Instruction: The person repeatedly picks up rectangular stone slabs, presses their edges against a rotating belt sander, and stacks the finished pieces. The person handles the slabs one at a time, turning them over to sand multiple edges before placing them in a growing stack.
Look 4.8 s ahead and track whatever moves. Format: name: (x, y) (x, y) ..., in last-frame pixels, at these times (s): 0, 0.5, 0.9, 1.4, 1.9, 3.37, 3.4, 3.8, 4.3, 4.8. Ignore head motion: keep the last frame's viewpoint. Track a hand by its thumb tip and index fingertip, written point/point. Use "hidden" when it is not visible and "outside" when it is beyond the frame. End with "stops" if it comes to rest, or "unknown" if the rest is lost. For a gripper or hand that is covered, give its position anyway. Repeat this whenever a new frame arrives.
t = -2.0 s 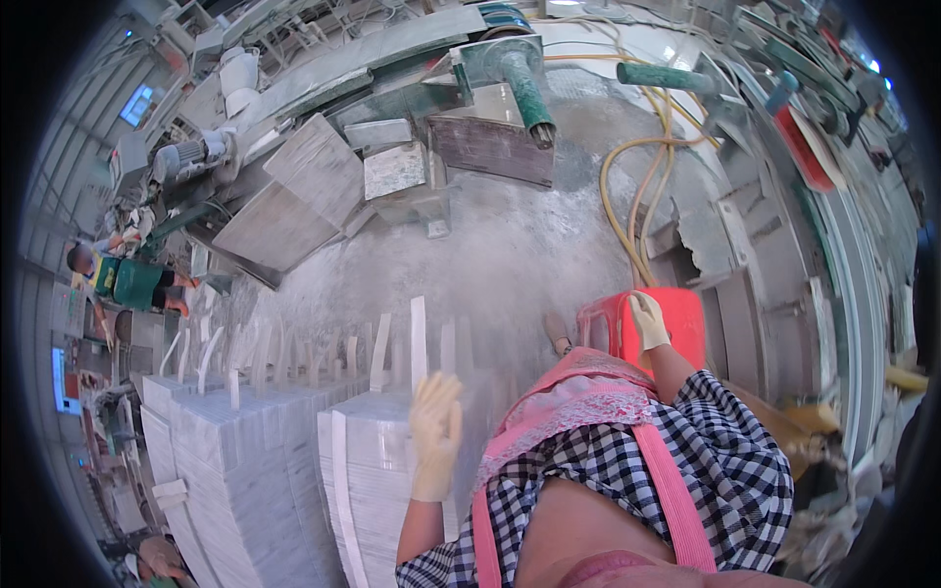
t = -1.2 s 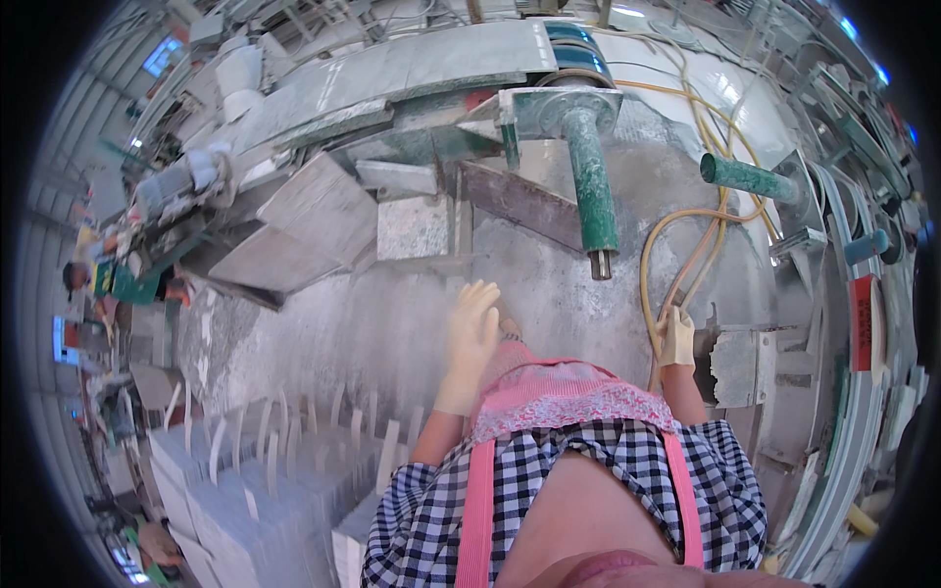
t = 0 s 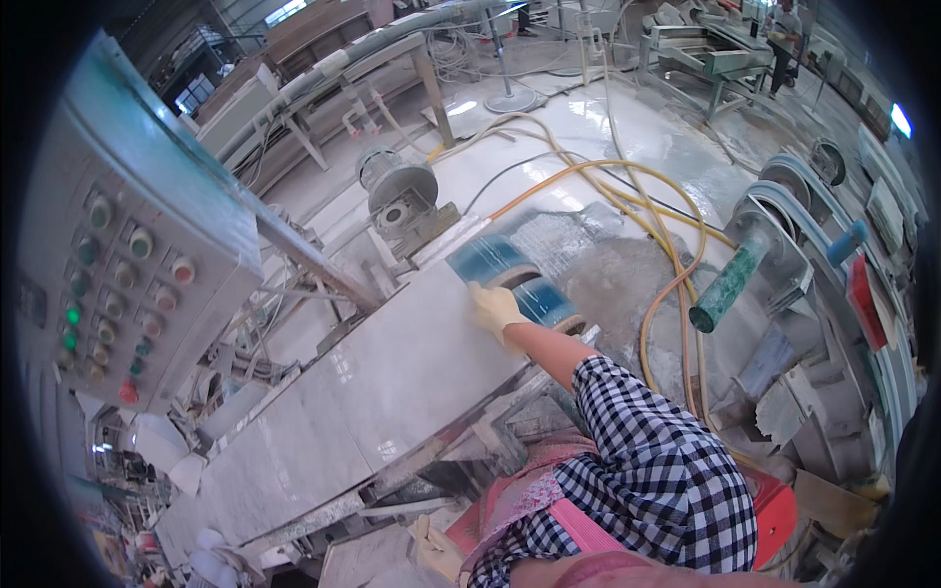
bunch of white marble slabs: (468, 316) (459, 300) (453, 310) (453, 300) (453, 300) (421, 320) (420, 320) (402, 339) stops
white marble slab: (412, 360) (412, 360) (412, 360) (412, 360) (415, 359) (392, 373) (391, 374) (392, 388) hidden hidden
white marble slab: hidden hidden hidden hidden hidden hidden hidden (312, 434) (360, 405) (362, 404)
left hand: (426, 527)/(422, 518) (414, 503)/(412, 491) (398, 487)/(396, 475) (442, 347)/(411, 330) (448, 326)/(405, 314) (424, 344)/(388, 337) (424, 345)/(389, 338) (370, 365)/(369, 352) (401, 371)/(362, 361) (402, 376)/(354, 359)
right hand: (471, 310)/(475, 295) (461, 317)/(461, 290) (471, 322)/(464, 309) (473, 321)/(471, 319) (479, 325)/(471, 317) (454, 347)/(451, 336) (455, 346)/(453, 336) (428, 358)/(425, 345) stops

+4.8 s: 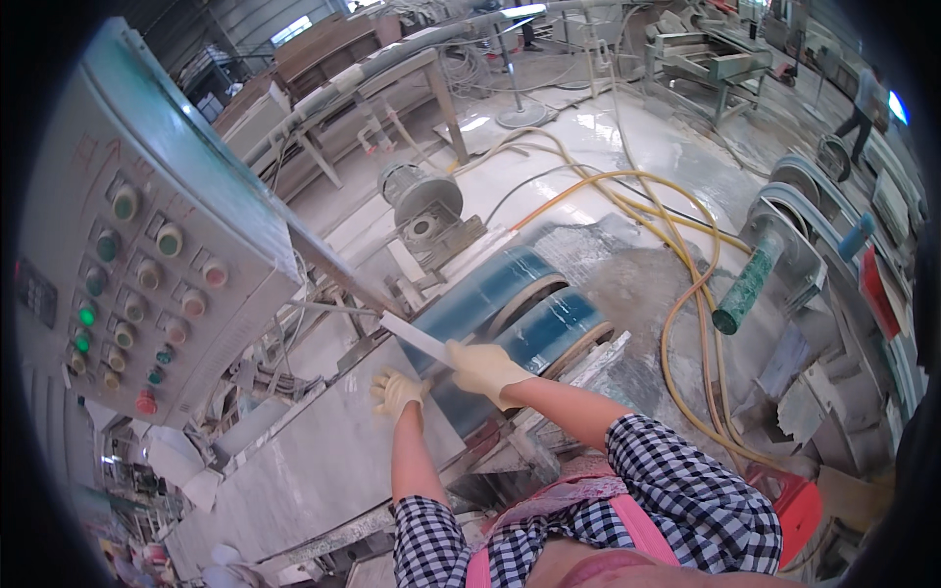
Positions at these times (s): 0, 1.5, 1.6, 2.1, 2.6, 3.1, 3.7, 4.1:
bunch of white marble slabs: (432, 347) (438, 341) (438, 341) (441, 337) (442, 336) (445, 332) stops
white marble slab: (316, 470) (362, 431) (375, 425) (441, 371) hidden hidden hidden hidden
white marble slab: hidden (320, 506) (320, 506) (320, 506) (337, 454) (333, 452) (357, 449) (458, 431)
left hand: (432, 386)/(383, 370) (394, 404)/(362, 397) (386, 403)/(369, 397) (415, 355)/(422, 350) (367, 429)/(340, 431) (380, 422)/(339, 419) (339, 424)/(342, 422) (431, 348)/(438, 341)
right hand: (462, 368)/(459, 356) (454, 369)/(466, 346) (454, 368)/(467, 345) (450, 370)/(470, 341) (465, 357)/(472, 342) (465, 359)/(479, 336) (466, 355)/(480, 335) (456, 362)/(481, 328)

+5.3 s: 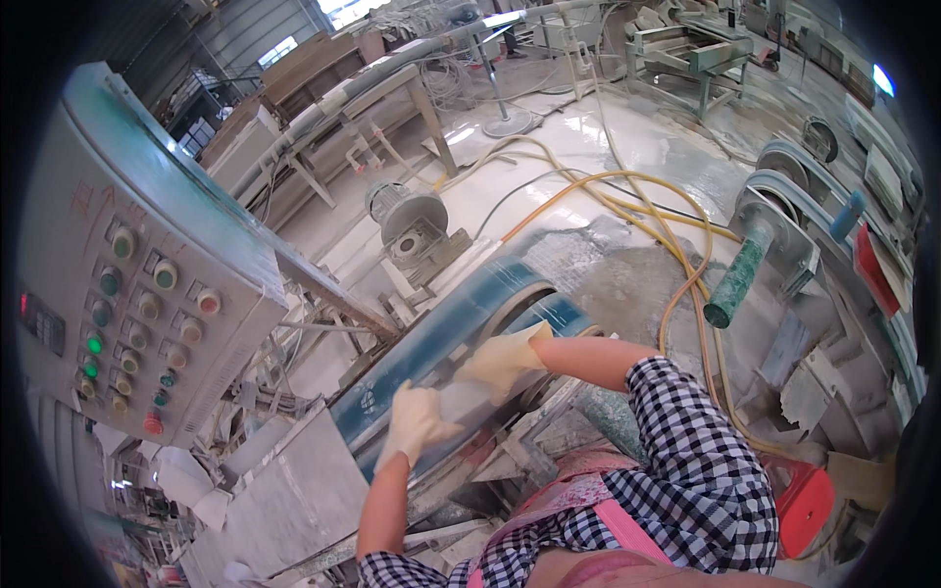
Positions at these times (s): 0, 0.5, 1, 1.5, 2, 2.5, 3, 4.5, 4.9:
bunch of white marble slabs: (463, 394) (455, 407) (460, 397) (470, 387) (475, 383) (475, 382) (475, 380) (484, 381) (486, 379)
left hand: (455, 430)/(434, 410) (437, 443)/(406, 400) (432, 439)/(410, 405) (433, 429)/(403, 385) (389, 414)/(403, 397) (393, 414)/(410, 397) (393, 414)/(408, 394) (407, 409)/(415, 390) (410, 406)/(418, 388)
right hand: (494, 397)/(469, 379) (498, 398)/(464, 376) (498, 391)/(481, 366) (511, 359)/(497, 305) (536, 323)/(536, 308) (531, 329)/(525, 314) unknown

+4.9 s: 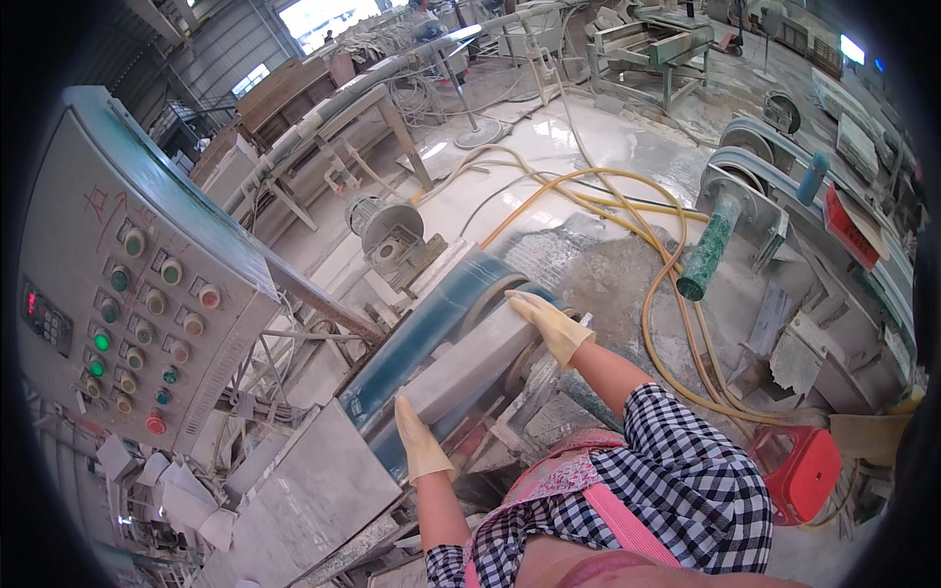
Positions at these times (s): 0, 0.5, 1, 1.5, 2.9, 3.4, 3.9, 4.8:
left hand: (399, 399)/(405, 384) (402, 398)/(407, 383) (402, 396)/(406, 380) (402, 392)/(408, 376) (440, 390)/(411, 373) (447, 402)/(412, 382) (448, 404)/(426, 383) (448, 405)/(441, 381)
right hand: (530, 351)/(511, 292) (531, 331)/(513, 292) (525, 312)/(514, 290) unknown

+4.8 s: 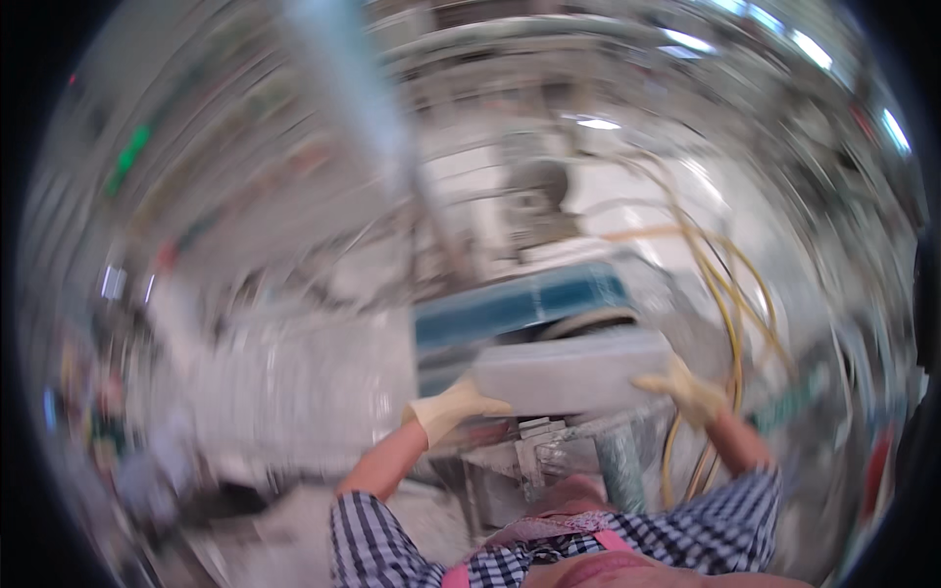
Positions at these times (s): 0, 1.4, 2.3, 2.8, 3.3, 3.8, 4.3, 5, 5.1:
bunch of white marble slabs: (570, 373) outside outside hidden hidden hidden hidden hidden hidden
right hand: (641, 384)/(633, 350) outside unknown

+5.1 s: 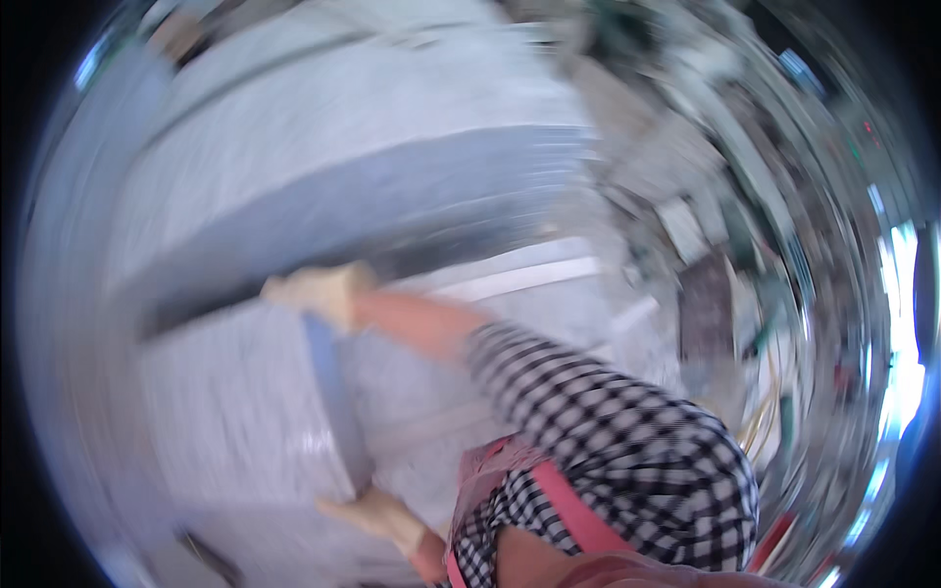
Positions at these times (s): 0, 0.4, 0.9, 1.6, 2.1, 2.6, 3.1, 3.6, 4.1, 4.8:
bunch of white marble slabs: (326, 400) hidden hidden hidden hidden (287, 410) stops
left hand: (337, 499)/(323, 490) (471, 353)/(461, 334) (618, 365)/(605, 348) (603, 385)/(587, 370) (599, 382)/(583, 370) (516, 451)/(499, 445) (503, 464)/(497, 465) (537, 424)/(532, 422) (568, 390)/(558, 390) (613, 264)/(604, 266)
right hand: (293, 311)/(292, 290) (567, 336)/(543, 338) (667, 472)/(663, 474) (636, 373)/(631, 363) (664, 449)/(663, 450) (668, 406)/(666, 406) (675, 384)/(670, 389) (704, 415)/(702, 415) (706, 354)/(697, 362) (769, 287)/(778, 280)

